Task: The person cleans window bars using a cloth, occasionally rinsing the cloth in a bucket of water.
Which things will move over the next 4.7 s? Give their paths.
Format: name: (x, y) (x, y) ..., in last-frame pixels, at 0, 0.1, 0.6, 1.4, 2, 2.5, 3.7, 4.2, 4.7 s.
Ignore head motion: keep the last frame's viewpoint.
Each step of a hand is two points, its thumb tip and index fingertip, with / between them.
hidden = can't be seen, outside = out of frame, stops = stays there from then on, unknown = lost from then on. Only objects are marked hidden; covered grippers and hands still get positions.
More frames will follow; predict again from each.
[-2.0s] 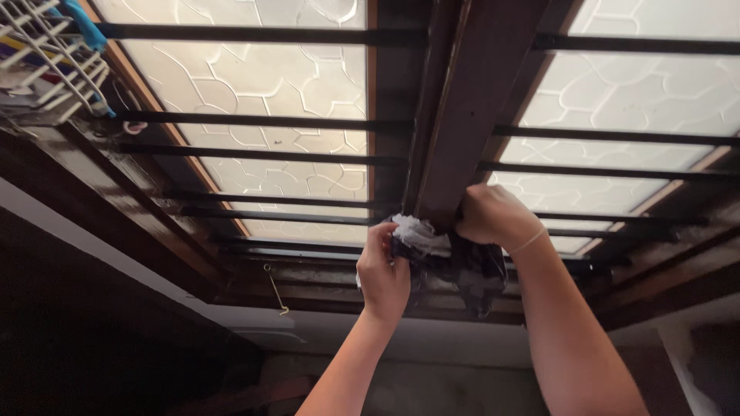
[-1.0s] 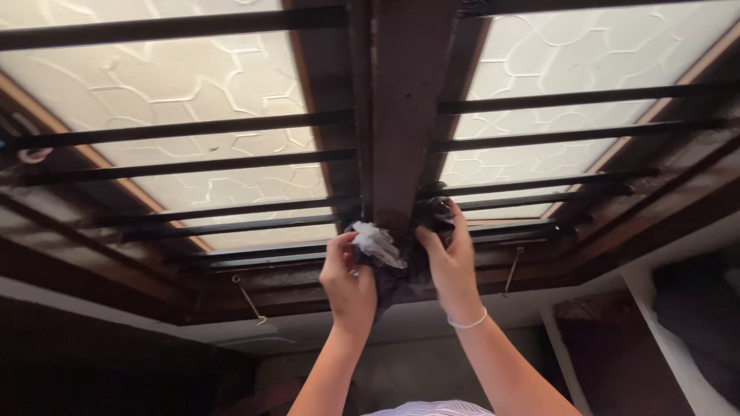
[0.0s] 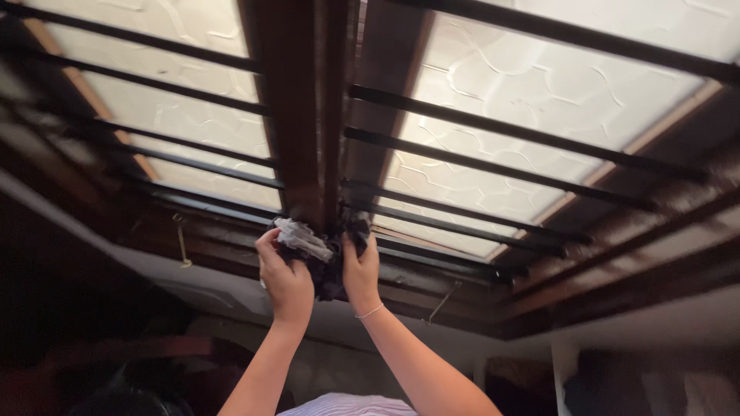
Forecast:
dark cloth with gray patches: (324, 251) (321, 250) (309, 257) (254, 224) (301, 280) (297, 250) (303, 284) (434, 311) (328, 297)
left hand: (290, 259)/(279, 229) (291, 260)/(279, 231) (294, 262)/(279, 245) (294, 246)/(278, 218) (284, 275)/(278, 266) (273, 246)/(265, 234) (316, 293)/(307, 279) (450, 334)/(451, 315) (336, 311)/(335, 297)
right hand: (346, 235)/(349, 223) (345, 234)/(349, 221) (317, 245)/(333, 223) (312, 259)/(336, 222) (345, 255)/(343, 250) (336, 236)/(350, 216) (347, 306)/(340, 286) (466, 331)/(476, 311) (335, 315)/(343, 276)

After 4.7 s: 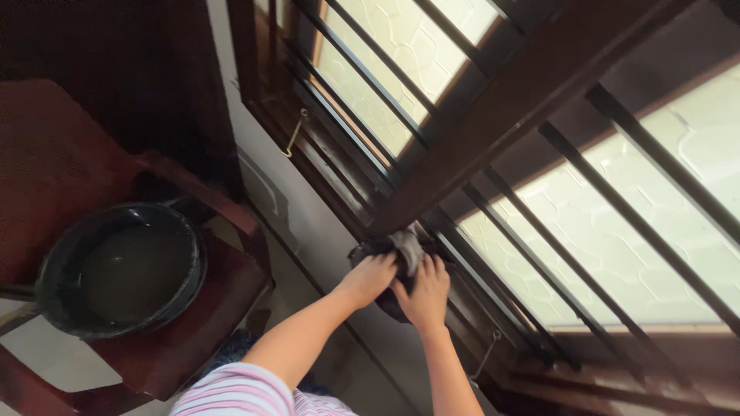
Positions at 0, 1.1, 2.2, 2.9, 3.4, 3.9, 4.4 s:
dark cloth with gray patches: (393, 263) (351, 230) (269, 159) (265, 141) (261, 168) (326, 238) (420, 302)
left hand: (389, 279)/(395, 268) (353, 213)/(348, 207) (290, 159)/(285, 133) (259, 130)/(245, 100) (257, 165)/(258, 169) (330, 237)/(340, 242) (427, 307)/(421, 284)
right hand: (393, 281)/(420, 255) (354, 265)/(358, 247) (300, 165)/(298, 152) (271, 156)/(271, 133) (270, 185)/(261, 170) (338, 267)/(331, 249) (434, 341)/(432, 316)

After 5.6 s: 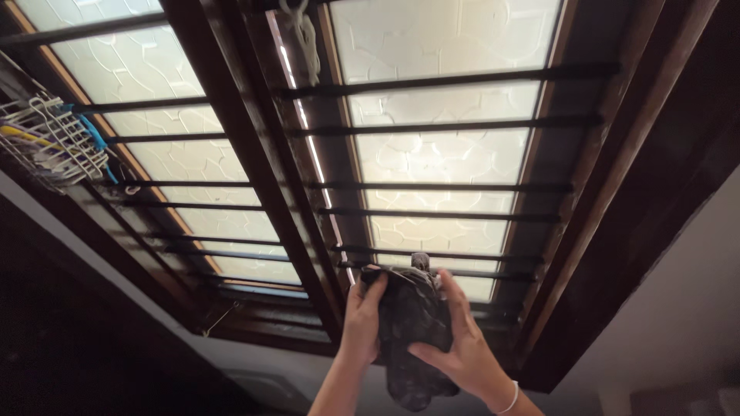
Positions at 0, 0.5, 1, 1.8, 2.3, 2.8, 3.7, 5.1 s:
dark cloth with gray patches: (410, 329) (400, 270) (461, 56) outside outside outside outside outside
left hand: (383, 278)/(389, 275) (374, 183)/(375, 165) outside (325, 42)/outside (339, 32)/outside (306, 175)/(300, 148) (133, 103)/(64, 48) outside
right hand: (412, 345)/(444, 276) (445, 236)/(444, 220) (496, 7)/outside outside unknown

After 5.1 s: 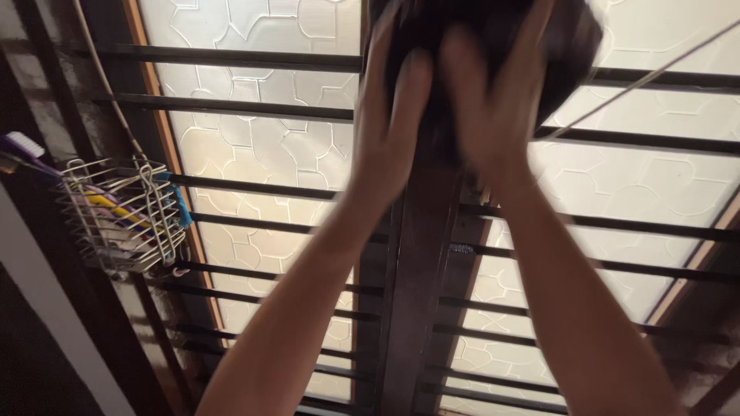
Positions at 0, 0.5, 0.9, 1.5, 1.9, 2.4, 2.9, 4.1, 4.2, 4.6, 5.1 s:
dark cloth with gray patches: (474, 64) (446, 42) outside (417, 289) (440, 68) (440, 202) (521, 30) (511, 116) (553, 113) (592, 107) (567, 113)
left hand: (415, 72)/(410, 30) (413, 22)/outside outside (384, 300)/(373, 253) (420, 53)/outside (401, 212)/(383, 160) (502, 98)/(476, 5) (488, 154)/(514, 61) (522, 151)/(557, 56) (564, 104)/(586, 23) (527, 107)/(575, 25)
right hand: (451, 50)/outside (456, 7)/outside outside (414, 282)/(444, 236) (472, 9)/outside (434, 190)/(468, 134) outside (510, 53)/(530, 17) (564, 65)/(580, 19) (635, 60)/(645, 10) (580, 101)/(590, 40)

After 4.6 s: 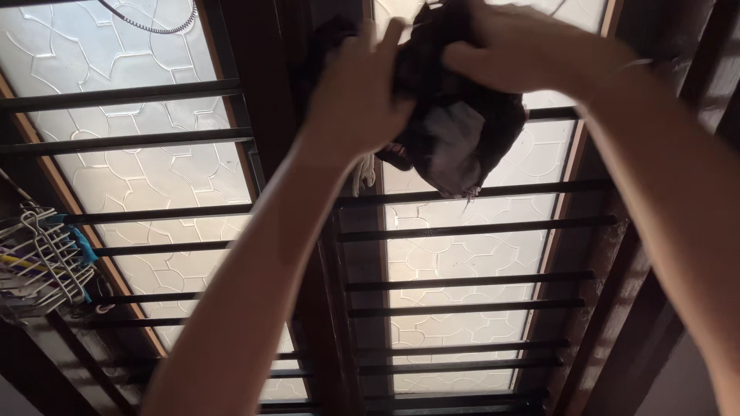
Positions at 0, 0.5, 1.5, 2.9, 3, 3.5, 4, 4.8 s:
dark cloth with gray patches: (428, 102) (404, 111) (402, 111) (571, 104) (611, 99) (630, 92) outside (677, 61)
left hand: (404, 102)/(397, 29) (372, 110)/(382, 34) (386, 135)/(387, 75) (529, 108)/(540, 25) (567, 101)/(563, 28) (584, 87)/(605, 29) (708, 45)/outside (608, 78)/(636, 22)
right hand: (444, 57)/(452, 9) (409, 99)/(407, 43) (417, 142)/(410, 107) (581, 36)/(583, 17) (629, 22)/(632, 10) (667, 87)/(721, 43) outside (739, 19)/(732, 7)

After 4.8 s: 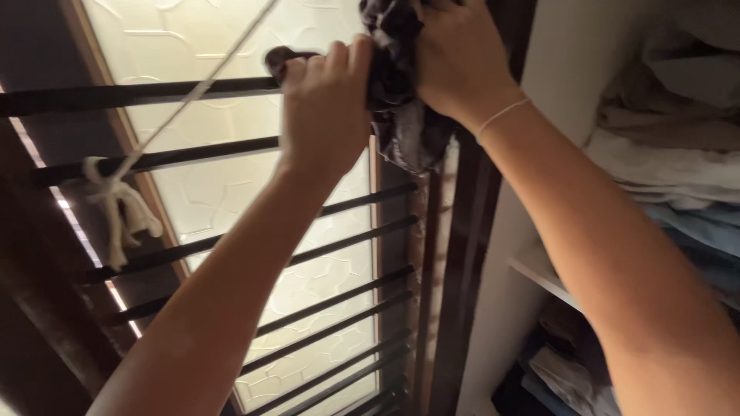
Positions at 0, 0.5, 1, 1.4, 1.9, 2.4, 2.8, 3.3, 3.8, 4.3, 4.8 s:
dark cloth with gray patches: (395, 81) (391, 88) (378, 86) (308, 102) (295, 89) (372, 81) (392, 91) (388, 152) (307, 142) (267, 152) (382, 148)
left hand: (349, 93)/(356, 42) (333, 107)/(357, 55) (344, 124)/(306, 88) (224, 104)/(223, 74) (269, 117)/(224, 47) (346, 103)/(322, 43) (356, 105)/(347, 43) (353, 168)/(362, 139) (233, 159)/(219, 118) (251, 172)/(213, 138) (337, 143)/(337, 116)
right hand: (426, 49)/(422, 40) (409, 131)/(436, 89) (369, 88)/(379, 48) (296, 131)/(326, 34) (283, 80)/(286, 34) (372, 63)/(377, 14) (365, 64)/(384, 9) (386, 198)/(402, 175) (318, 131)/(336, 101) (310, 142)/(314, 124) (359, 176)/(378, 139)

